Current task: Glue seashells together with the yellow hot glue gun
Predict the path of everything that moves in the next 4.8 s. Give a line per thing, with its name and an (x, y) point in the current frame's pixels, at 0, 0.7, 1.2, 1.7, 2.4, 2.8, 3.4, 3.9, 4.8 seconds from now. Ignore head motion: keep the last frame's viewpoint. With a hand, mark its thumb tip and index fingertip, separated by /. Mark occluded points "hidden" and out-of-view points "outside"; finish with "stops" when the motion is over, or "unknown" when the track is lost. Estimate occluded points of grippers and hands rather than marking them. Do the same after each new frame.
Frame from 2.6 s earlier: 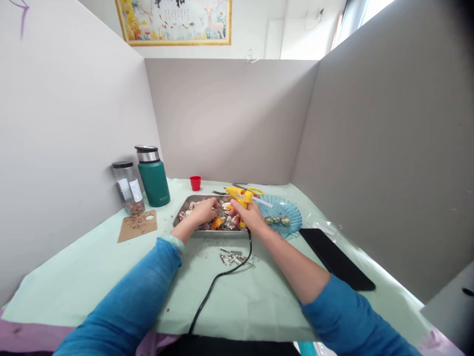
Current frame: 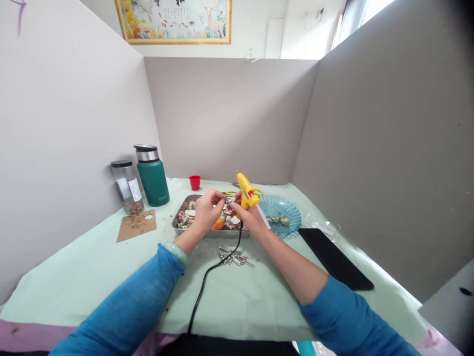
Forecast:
right hand: (231, 204)/(236, 197) (230, 204)/(235, 197) (232, 204)/(236, 197) (234, 202)/(238, 196) (232, 204)/(236, 198) (233, 203)/(236, 197) (240, 199)/(240, 195) (235, 201)/(237, 197) (232, 204)/(233, 198)

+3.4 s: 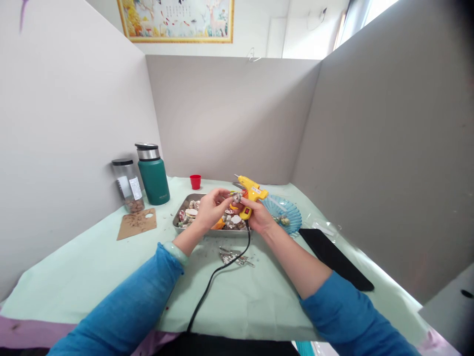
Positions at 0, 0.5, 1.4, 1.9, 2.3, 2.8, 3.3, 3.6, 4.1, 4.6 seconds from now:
right hand: (241, 198)/(241, 195) (236, 201)/(237, 196) (233, 203)/(234, 197) (234, 202)/(236, 196) (234, 203)/(235, 196) (234, 204)/(235, 197) (234, 203)/(235, 197) (232, 204)/(234, 198) (233, 201)/(235, 198) (235, 201)/(239, 195)

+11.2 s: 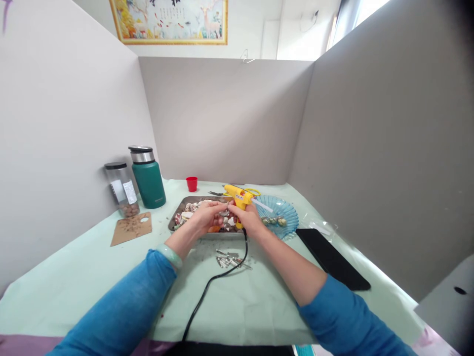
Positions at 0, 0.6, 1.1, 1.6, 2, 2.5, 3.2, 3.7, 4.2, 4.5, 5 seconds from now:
left hand: (230, 206)/(225, 208) (230, 210)/(225, 213) (229, 213)/(225, 216) (228, 212)/(226, 216) (230, 210)/(226, 214) (228, 208)/(223, 213) (231, 210)/(225, 214) (232, 213)/(226, 214) (233, 213)/(227, 215) stops

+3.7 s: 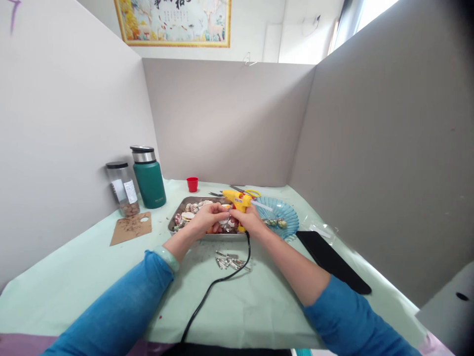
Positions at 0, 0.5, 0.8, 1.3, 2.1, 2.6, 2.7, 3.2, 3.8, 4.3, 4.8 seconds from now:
small round grey-white seashell: (229, 213) (229, 213) (229, 211) (227, 213) (227, 213) (226, 212) (226, 212) (228, 212) (227, 210) (216, 203) (212, 200)
left hand: (233, 214)/(226, 215) (233, 214)/(227, 216) (231, 212)/(227, 216) (232, 214)/(227, 219) (230, 217)/(225, 219) (228, 216)/(224, 217) (228, 216)/(224, 218) (230, 214)/(227, 217) (228, 213)/(225, 216) (219, 206)/(215, 207) (215, 204)/(210, 205)

